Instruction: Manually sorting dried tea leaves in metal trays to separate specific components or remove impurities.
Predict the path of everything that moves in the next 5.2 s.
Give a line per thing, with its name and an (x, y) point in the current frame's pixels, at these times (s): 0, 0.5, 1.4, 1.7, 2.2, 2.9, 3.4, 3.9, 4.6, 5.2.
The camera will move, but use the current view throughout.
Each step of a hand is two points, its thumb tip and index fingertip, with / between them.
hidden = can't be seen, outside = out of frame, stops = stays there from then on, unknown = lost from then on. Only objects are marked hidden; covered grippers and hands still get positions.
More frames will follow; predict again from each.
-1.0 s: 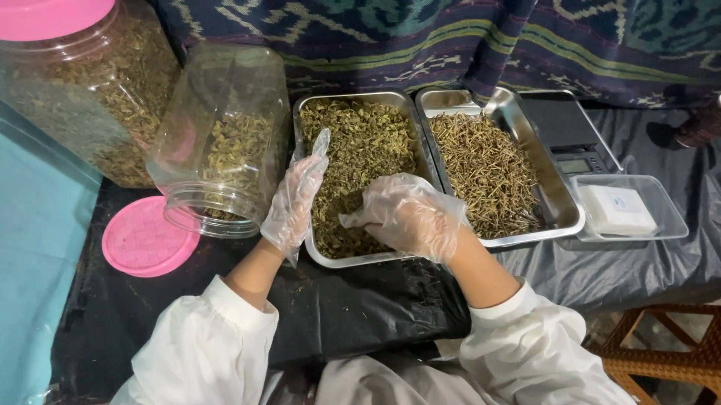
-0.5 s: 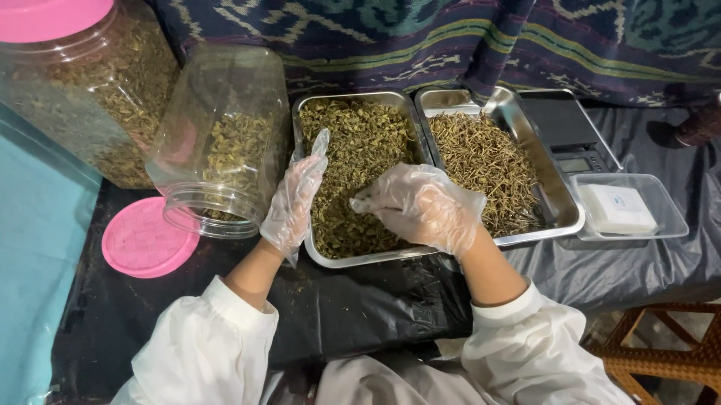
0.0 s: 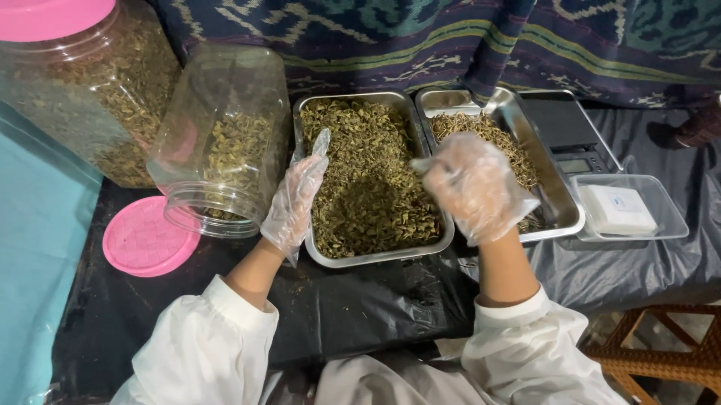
right hand: (410, 193)/(400, 188) (409, 203)/(400, 199) (407, 211)/(400, 205) (399, 201)/(389, 189) (362, 204)/(355, 195) (402, 178)/(385, 176) (394, 168)/(372, 169) (408, 177)/(396, 170) (410, 178)/(401, 157) (349, 260)/(337, 163)

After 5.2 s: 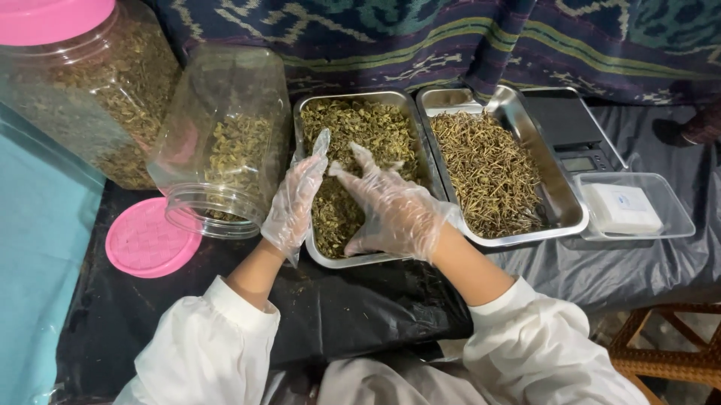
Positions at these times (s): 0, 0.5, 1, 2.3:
handful of dried tea leaves: hidden (373, 167) (388, 160) hidden
left hand: (320, 190)/(322, 166) (317, 185)/(322, 164) (299, 165)/(314, 134) (315, 180)/(315, 152)
right hand: (348, 259)/(336, 163) (400, 195)/(393, 190) (374, 120)/(371, 91) (365, 137)/(368, 107)

